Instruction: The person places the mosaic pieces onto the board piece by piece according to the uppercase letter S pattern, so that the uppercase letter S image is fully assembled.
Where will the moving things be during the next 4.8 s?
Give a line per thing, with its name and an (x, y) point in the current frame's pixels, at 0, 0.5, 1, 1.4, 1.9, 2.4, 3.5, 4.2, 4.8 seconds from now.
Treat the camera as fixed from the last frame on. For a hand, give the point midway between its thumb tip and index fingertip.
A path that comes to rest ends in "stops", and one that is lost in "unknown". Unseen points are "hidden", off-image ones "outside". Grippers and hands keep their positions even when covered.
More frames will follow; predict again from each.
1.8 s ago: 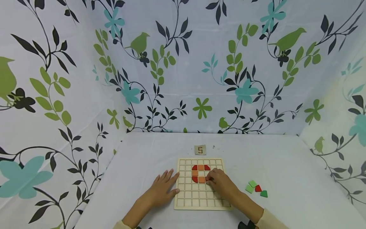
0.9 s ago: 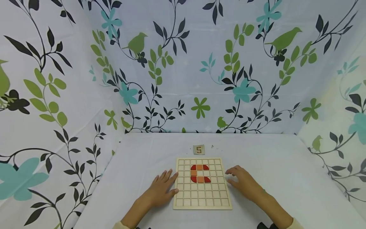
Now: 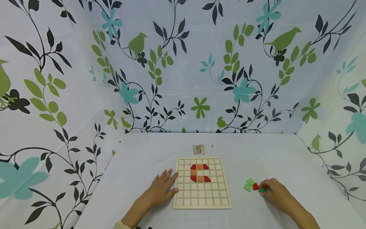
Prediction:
light green square tile: (250, 182) (250, 182) (250, 182) (250, 182) (250, 182) (246, 180) (232, 172) (210, 183) (207, 186)
right hand: (256, 190) (257, 191) (255, 189) (249, 184) (248, 182) (242, 180) (228, 172) (206, 184) (205, 188)

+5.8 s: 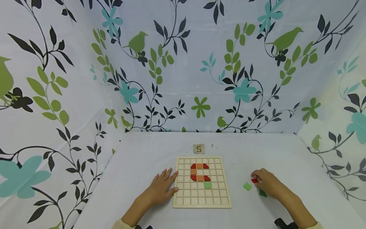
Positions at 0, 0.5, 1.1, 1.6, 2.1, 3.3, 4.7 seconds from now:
red quarter-circle tile: (254, 181) (253, 178) (248, 178) (247, 177) (240, 177) (209, 192) (208, 192)
right hand: (249, 180) (248, 179) (243, 180) (242, 179) (234, 178) (205, 195) (236, 183)

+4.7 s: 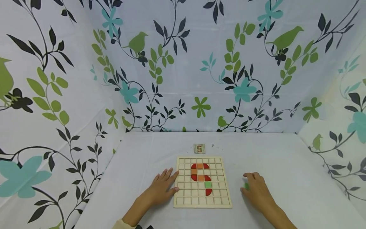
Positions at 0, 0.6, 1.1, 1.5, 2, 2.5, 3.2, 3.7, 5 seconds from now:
dark green quarter-circle tile: (263, 192) (263, 192) (263, 192) (263, 192) (263, 192) (263, 192) (263, 192) (263, 192) (252, 189)
light green square tile: (247, 186) (245, 184) (239, 178) (230, 173) (210, 180) (202, 192) stops
right hand: (237, 183) (239, 184) (234, 179) (225, 173) (205, 180) (197, 193) (198, 194) (223, 184) (246, 190)

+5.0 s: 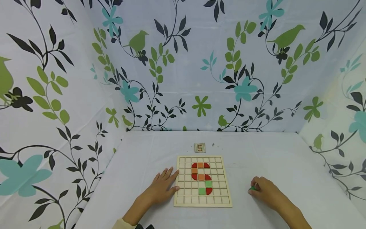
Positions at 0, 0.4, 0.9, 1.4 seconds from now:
dark green quarter-circle tile: (253, 188) (251, 189) (244, 181) (230, 168)
right hand: (246, 189) (245, 190) (238, 182) (226, 170)

